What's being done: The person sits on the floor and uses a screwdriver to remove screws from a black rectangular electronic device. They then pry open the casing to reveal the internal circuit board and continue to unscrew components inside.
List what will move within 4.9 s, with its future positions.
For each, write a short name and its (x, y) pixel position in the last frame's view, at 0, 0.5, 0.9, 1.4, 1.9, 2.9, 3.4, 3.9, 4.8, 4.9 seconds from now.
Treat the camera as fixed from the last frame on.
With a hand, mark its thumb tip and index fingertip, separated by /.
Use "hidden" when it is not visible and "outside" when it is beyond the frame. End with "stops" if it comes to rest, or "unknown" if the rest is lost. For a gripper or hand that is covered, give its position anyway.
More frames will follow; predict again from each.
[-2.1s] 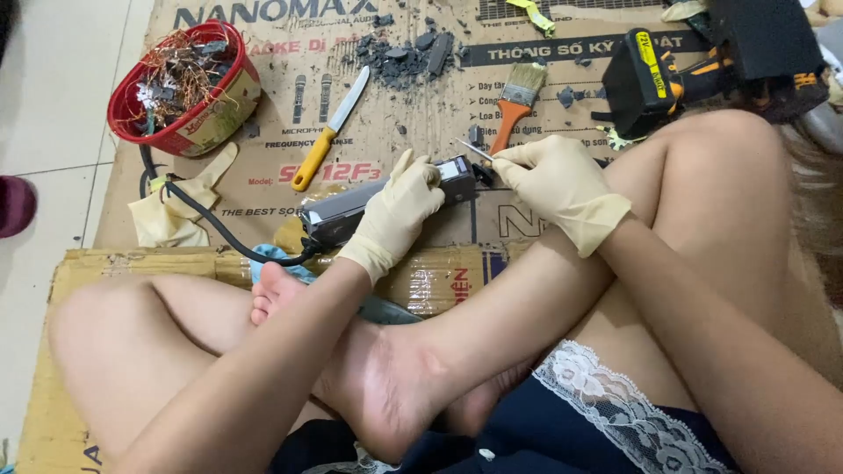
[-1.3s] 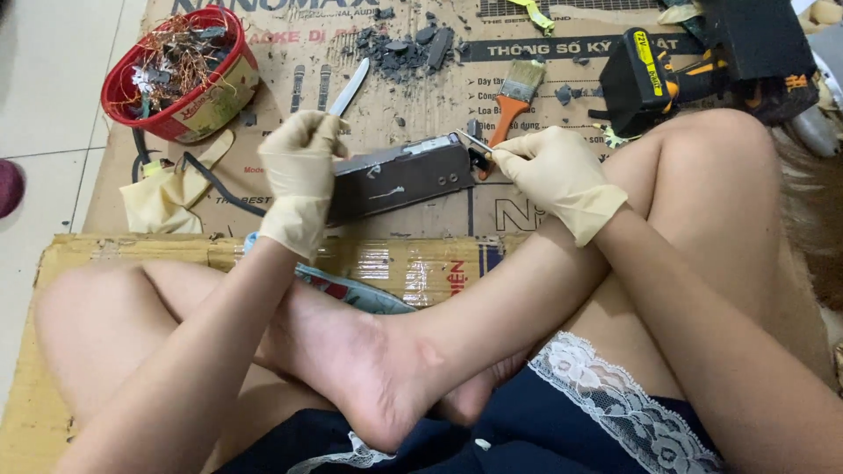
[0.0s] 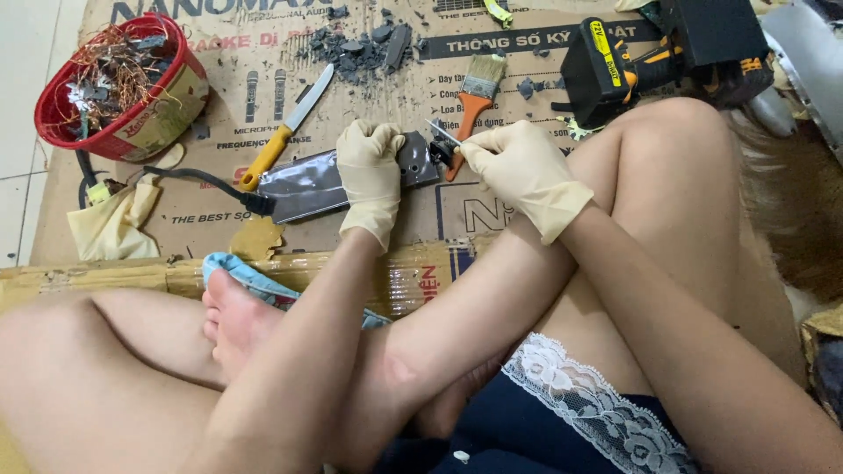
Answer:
black rectangular electronic device with cables: (349, 178) (365, 178) (357, 175) (358, 178) (358, 173) (355, 201) (361, 203) (364, 208) (356, 203) (357, 204)
flathead screwdriver: (461, 146) (467, 116) (477, 108) (475, 106) (480, 103) (467, 115) (445, 133) (451, 139) (433, 199) (433, 198)
left hand: (403, 135)/(397, 137) (440, 166)/(412, 147) (419, 150)/(405, 155) (361, 123)/(350, 130) (424, 184)/(409, 130) (398, 203)/(374, 171) (399, 194)/(384, 182) (405, 199)/(388, 181) (353, 220)/(343, 186) (360, 224)/(349, 188)
right hand: (468, 152)/(461, 155) (446, 124)/(460, 149) (461, 115)/(465, 143) (462, 114)/(463, 142) (467, 112)/(467, 138) (459, 119)/(469, 157) (449, 137)/(462, 173) (453, 146)/(465, 179) (440, 205)/(447, 194) (439, 204)/(446, 194)

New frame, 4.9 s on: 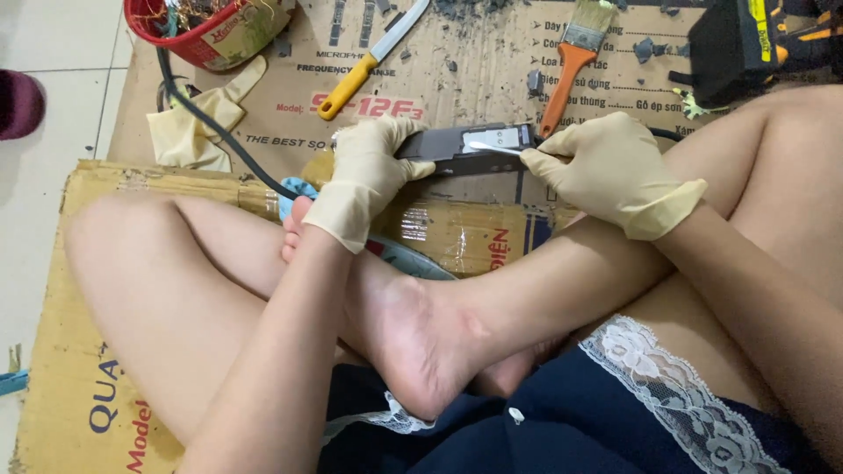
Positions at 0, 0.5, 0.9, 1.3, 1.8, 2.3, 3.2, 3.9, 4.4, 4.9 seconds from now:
flathead screwdriver: (526, 154) (526, 150) (520, 156) (514, 160) (507, 166) (505, 166) (509, 164) (516, 170) (527, 167) (520, 164)
left hand: (436, 171)/(430, 132) (427, 181)/(420, 135) (435, 183)/(430, 140) (434, 179)/(430, 136) (436, 177)/(429, 135) (472, 151)/(457, 126) (425, 113)/(366, 9) (429, 178)/(419, 141) stops
right hand: (533, 161)/(539, 152) (538, 153)/(542, 141) (527, 165)/(530, 148) (514, 165)/(527, 186) (505, 169)/(517, 194) (502, 168)/(514, 187) (514, 169)/(520, 192) (520, 174)/(526, 175) (531, 174)/(539, 165) (530, 172)/(532, 162)

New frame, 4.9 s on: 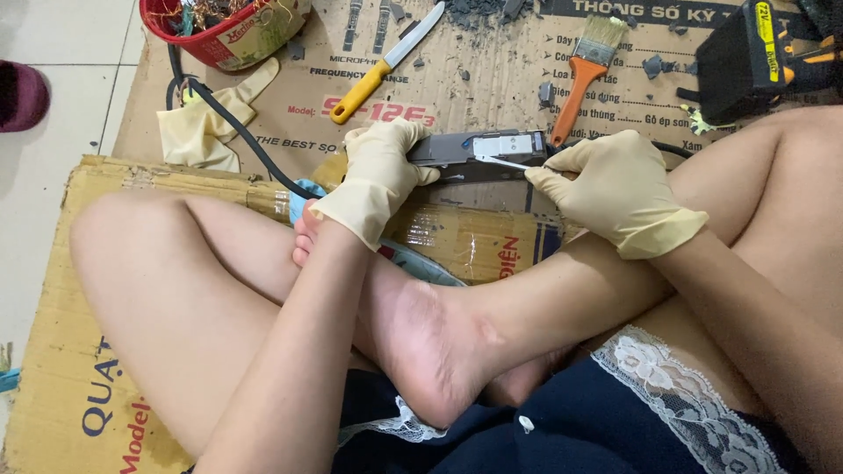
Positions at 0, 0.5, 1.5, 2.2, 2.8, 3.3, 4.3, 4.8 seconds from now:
flathead screwdriver: (531, 169) (536, 159) (538, 147) (531, 145) (523, 140) (518, 161) (540, 148) (550, 160)
left hand: (439, 181)/(430, 142) (429, 182)/(426, 145) (427, 186)/(424, 149) (427, 186)/(422, 149) (427, 187)/(423, 148) (434, 184)/(423, 151) (474, 149)/(463, 117) (466, 188)/(467, 130)
right hand: (541, 176)/(543, 167) (549, 160)/(556, 141) (552, 146)/(557, 130) (541, 148)/(552, 134) (527, 143)/(557, 138) (525, 171)/(534, 167) (544, 152)/(544, 187) (554, 170)/(560, 160)

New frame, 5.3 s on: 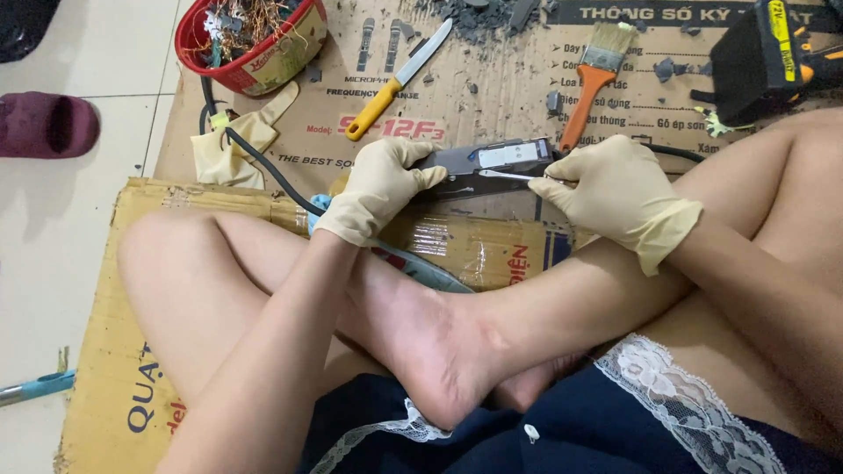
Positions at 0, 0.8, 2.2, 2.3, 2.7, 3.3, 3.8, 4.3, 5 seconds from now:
flathead screwdriver: (535, 179) (518, 187) (491, 181) (492, 180) (494, 184) (501, 184) (493, 190) stops
left hand: (445, 178)/(438, 151) (440, 183)/(435, 157) (460, 155)/(454, 133) (483, 150)/(470, 123) (446, 132)/(445, 132) (474, 171)/(465, 145) (472, 155)/(461, 165) (477, 152)/(465, 146) (478, 168)/(482, 143)
right hand: (541, 190)/(545, 175) (524, 199)/(540, 198) (491, 181)/(495, 207) (483, 185)/(497, 203) (484, 189)/(495, 207) (492, 189)/(495, 214) (490, 194)/(493, 217) stops

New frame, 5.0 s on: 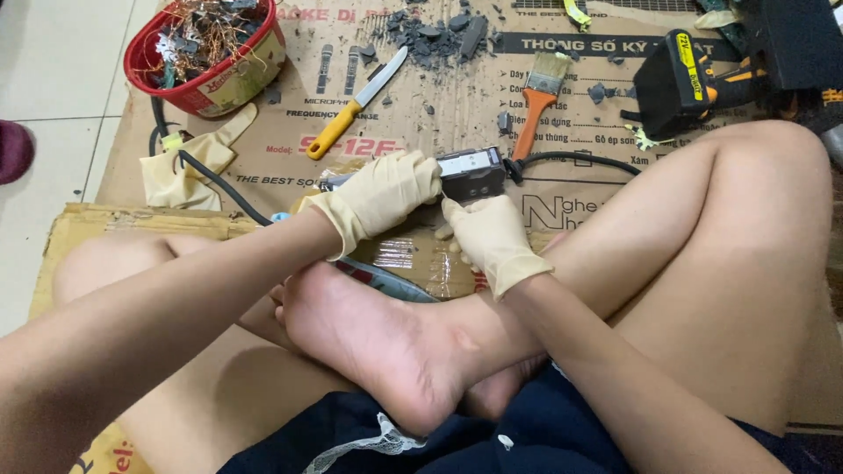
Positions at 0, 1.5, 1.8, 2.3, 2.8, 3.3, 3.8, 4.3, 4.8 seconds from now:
black rectangular electronic device with cables: (415, 182) (426, 183) (426, 183) (402, 188) (402, 189) (402, 191) (401, 191) (400, 191) (407, 189)
flathead screwdriver: (447, 200) (462, 197) (450, 193) (460, 194) (460, 197) (462, 193) (459, 195) (455, 198) (429, 200)
left hand: (435, 181)/(437, 158) (363, 140)/(344, 135) (407, 179)/(377, 118) (389, 200)/(381, 167) (389, 203)/(386, 171) (387, 205)/(384, 173) (388, 204)/(384, 172) (391, 202)/(386, 171) (395, 201)/(391, 172)
right hand: (443, 204)/(453, 227) (467, 201)/(459, 225) (449, 195)/(455, 215) (464, 195)/(470, 204) (467, 202)/(472, 198) (469, 200)/(477, 192) (465, 200)/(476, 187) (460, 206)/(469, 204) (430, 206)/(445, 214)

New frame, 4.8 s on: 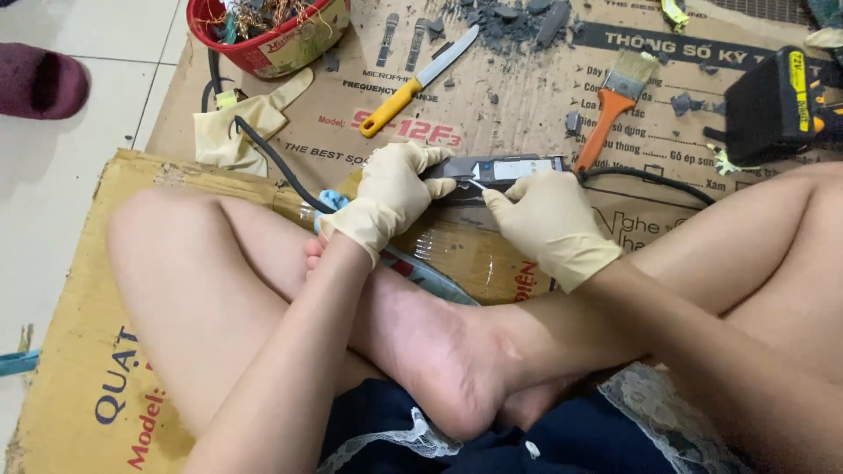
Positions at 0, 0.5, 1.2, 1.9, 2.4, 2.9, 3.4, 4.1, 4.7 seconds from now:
black rectangular electronic device with cables: (468, 178) (475, 177) (471, 179) (483, 182) (483, 184) (469, 184) (461, 189) (453, 191) (441, 198)
flathead screwdriver: (489, 192) (487, 191) (486, 197) (500, 199) (535, 191) (524, 194) (515, 187) (496, 183) (506, 179)
left hand: (451, 188)/(449, 156) (459, 161)/(451, 159) (436, 122)/(423, 133) (408, 94)/(411, 79) (455, 148)/(437, 143) (456, 175)/(446, 165) (454, 178)/(444, 171) (452, 183)/(443, 176) (435, 190)/(367, 204)
right hand: (490, 199)/(503, 208) (485, 201)/(495, 218) (485, 207)/(493, 226) (498, 207)/(502, 235) (540, 199)/(537, 193) (524, 206)/(528, 191) (508, 198)/(516, 183) (504, 191)/(499, 186) (514, 189)/(511, 175)

